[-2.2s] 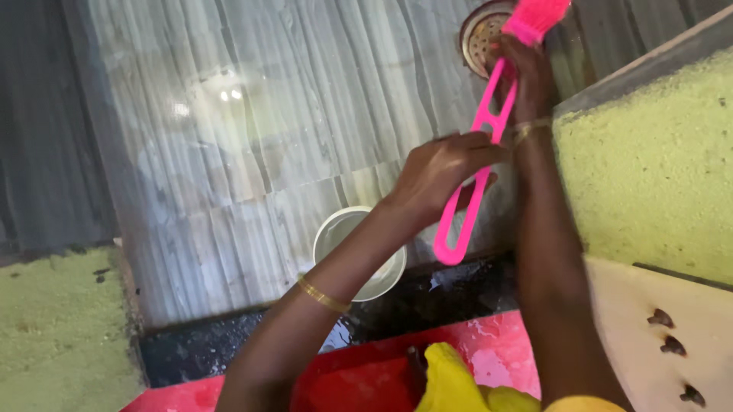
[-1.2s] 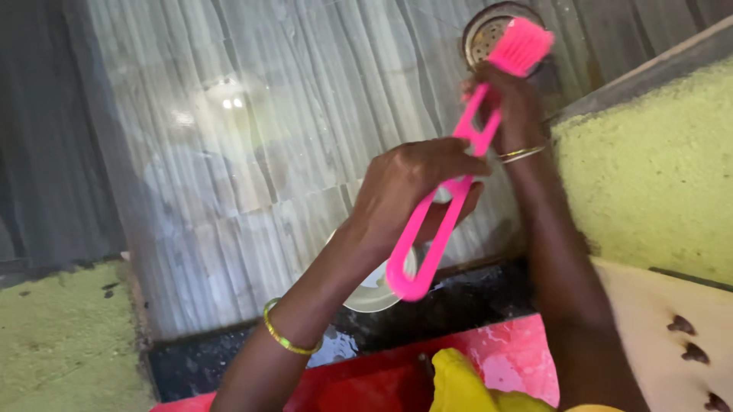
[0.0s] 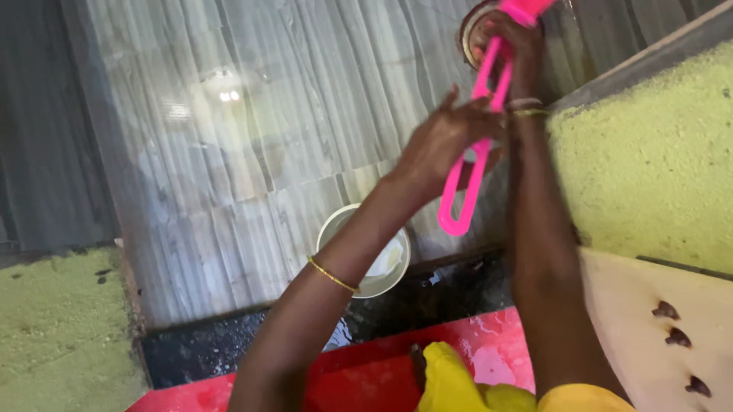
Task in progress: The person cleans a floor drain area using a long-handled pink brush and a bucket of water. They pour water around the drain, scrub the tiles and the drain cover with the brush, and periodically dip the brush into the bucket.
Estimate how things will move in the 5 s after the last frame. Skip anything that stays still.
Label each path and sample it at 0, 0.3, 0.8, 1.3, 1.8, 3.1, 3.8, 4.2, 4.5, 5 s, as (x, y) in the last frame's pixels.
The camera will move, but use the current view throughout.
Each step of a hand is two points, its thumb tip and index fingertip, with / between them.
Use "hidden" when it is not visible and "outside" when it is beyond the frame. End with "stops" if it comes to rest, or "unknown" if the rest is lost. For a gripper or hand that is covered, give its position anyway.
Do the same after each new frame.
long-handled pink brush: (490, 92) (466, 101) (464, 92) (478, 121) (492, 86) (316, 124) (277, 64) (325, 100) (352, 133) (382, 144)
small white plastic bucket: (364, 251) (364, 251) (364, 251) (364, 251) (364, 251) (338, 261) (278, 168) (275, 150) (271, 171) (271, 171)
left hand: (496, 156)/(507, 142) (487, 171)/(486, 160) (458, 164)/(462, 151) (472, 171)/(487, 148) (505, 136)/(511, 117) (319, 153)/(320, 143) (268, 82)/(274, 52) (338, 145)/(335, 118) (408, 247)/(368, 238) (400, 250)/(381, 250)
right hand: (494, 20)/(482, 27) (462, 33)/(448, 31) (474, 39)/(468, 51) (481, 66)/(475, 67) (502, 16)/(488, 21) (377, 283)/(375, 274) (301, 211)/(316, 192) (346, 161)/(340, 145) (349, 140)/(347, 120) (353, 136)/(371, 143)

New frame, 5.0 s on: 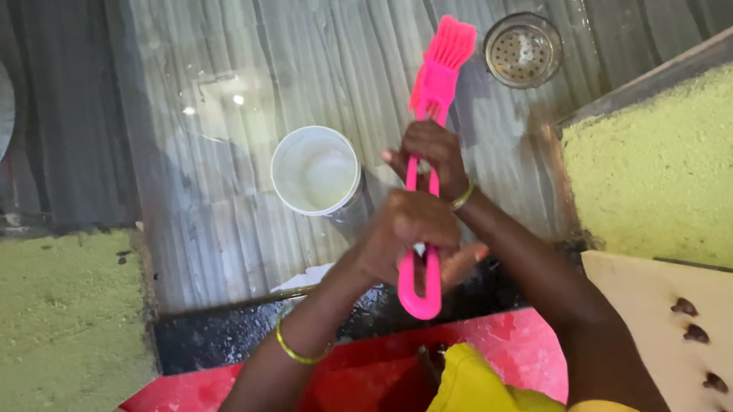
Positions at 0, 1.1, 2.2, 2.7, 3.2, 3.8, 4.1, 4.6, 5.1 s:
long-handled pink brush: (427, 149) (487, 113) (501, 123) (499, 127) (494, 125) (488, 115) (484, 111) (495, 116) (473, 112)
left hand: (442, 255)/(423, 254) (478, 190)/(466, 185) (453, 178)/(467, 157) (512, 203)/(511, 199) (506, 208)/(507, 213) (493, 205)/(491, 201) (488, 188)/(489, 194) (478, 215)/(479, 209) (466, 194)/(466, 190)
right hand: (394, 140)/(411, 148) (446, 117)/(461, 131) (491, 131)/(485, 101) (499, 65)/(517, 62) (480, 83)/(515, 52) (478, 71)/(516, 45) (473, 62)/(506, 39) (483, 70)/(504, 48) (469, 59)/(497, 45)

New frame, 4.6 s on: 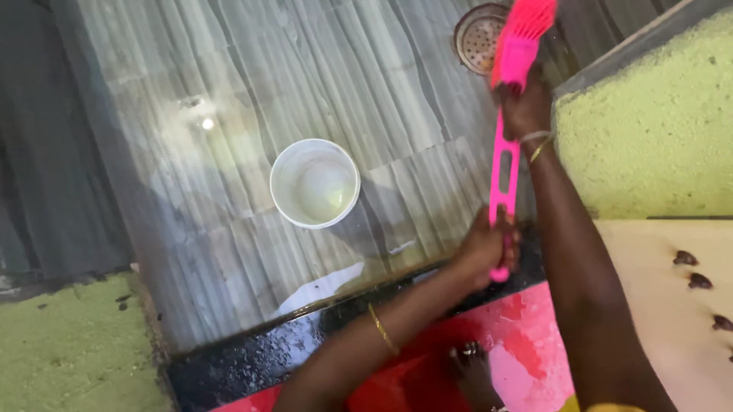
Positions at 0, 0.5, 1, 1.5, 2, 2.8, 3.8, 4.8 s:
long-handled pink brush: (510, 128) (488, 126) (467, 168) (455, 158) (444, 128) (416, 136) (343, 113) (320, 95)
left hand: (505, 224)/(505, 218) (493, 205)/(493, 201) (488, 261)/(494, 262) (491, 249)/(495, 255) (467, 219)/(451, 218) (359, 127)/(357, 117) (356, 101)/(343, 91) (334, 77)/(292, 55)
right hand: (493, 85)/(509, 64) (476, 75)/(500, 60) (453, 132)/(483, 99) (428, 118)/(461, 84) (418, 84)/(439, 46) (389, 134)/(397, 91) (313, 118)/(297, 91) (308, 70)/(283, 63)

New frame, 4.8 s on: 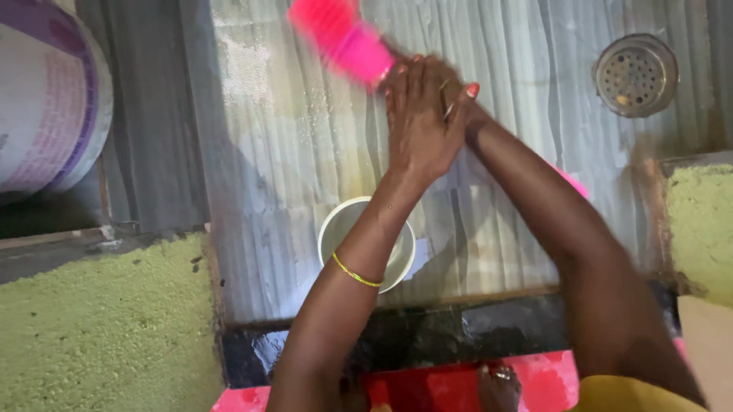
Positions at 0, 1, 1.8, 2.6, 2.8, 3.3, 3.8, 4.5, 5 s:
long-handled pink brush: (441, 103) (560, 155) (516, 205) (615, 195) (621, 189) (654, 186) (635, 180) (617, 172) (530, 194)
left hand: (473, 92)/(427, 56) (467, 112)/(457, 91) (555, 277)/(554, 267) (624, 280)/(621, 280) (635, 279)/(633, 283) (647, 273)/(643, 278) (638, 264)/(636, 268) (615, 258)/(611, 263) (576, 282)/(575, 290)
right hand: (432, 71)/(404, 58) (525, 142)/(544, 100) (510, 154)/(529, 140) (587, 149)/(633, 121) (614, 129)/(640, 116) (633, 138)/(685, 116) (606, 142)/(645, 121) (610, 103)/(667, 78) (510, 139)/(546, 99)

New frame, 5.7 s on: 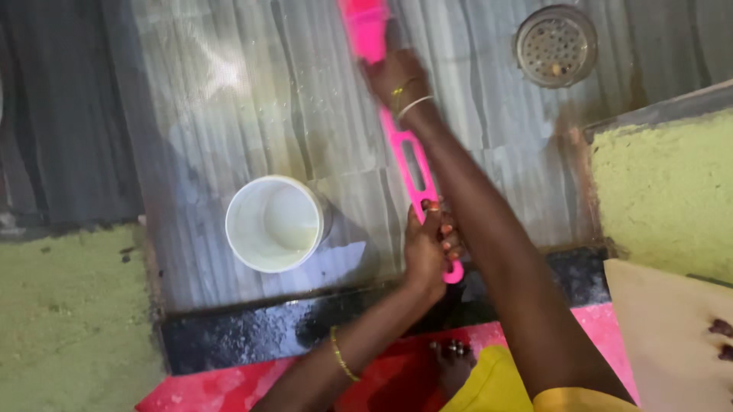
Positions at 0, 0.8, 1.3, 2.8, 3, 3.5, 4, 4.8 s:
long-handled pink brush: (396, 120) (405, 108) (379, 124) (457, 94) (405, 125) (370, 106) (299, 91) (355, 126)
left hand: (433, 204)/(435, 211) (438, 192)/(447, 195) (443, 202)/(454, 217) (471, 127)/(467, 126) (438, 149)/(426, 147) (411, 169)/(393, 159) (320, 157)/(313, 139) (388, 193)/(388, 190)
right hand: (358, 62)/(387, 46) (368, 51)/(401, 7) (342, 92)/(364, 37) (445, 17)/outside (352, 69)/(372, 10) (321, 55)/(341, 2) (234, 25)/(260, 25) (314, 71)/(341, 53)

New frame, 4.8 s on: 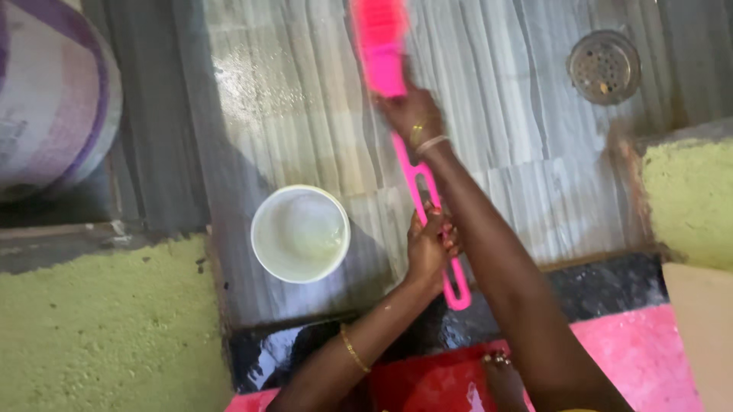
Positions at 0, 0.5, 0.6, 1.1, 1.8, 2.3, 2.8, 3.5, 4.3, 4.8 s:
long-handled pink brush: (409, 151) (433, 148) (415, 176) (464, 203) (510, 163) (448, 175) (479, 154) (587, 137) (585, 125) (601, 153)
left hand: (441, 214)/(439, 211) (460, 206)/(469, 212) (464, 225)/(476, 232) (490, 251)/(501, 268) (516, 230)/(520, 237) (488, 236)/(494, 243) (498, 228)/(506, 234) (571, 210)/(569, 220) (550, 182)/(546, 190) (585, 225)/(586, 177)
right hand: (372, 102)/(396, 86) (399, 101)/(418, 94) (385, 139)/(401, 90) (435, 154)/(460, 110) (490, 98)/(519, 73) (409, 125)/(435, 81) (447, 97)/(474, 81) (589, 81)/(647, 59) (578, 100)/(587, 86) (605, 101)/(606, 95)

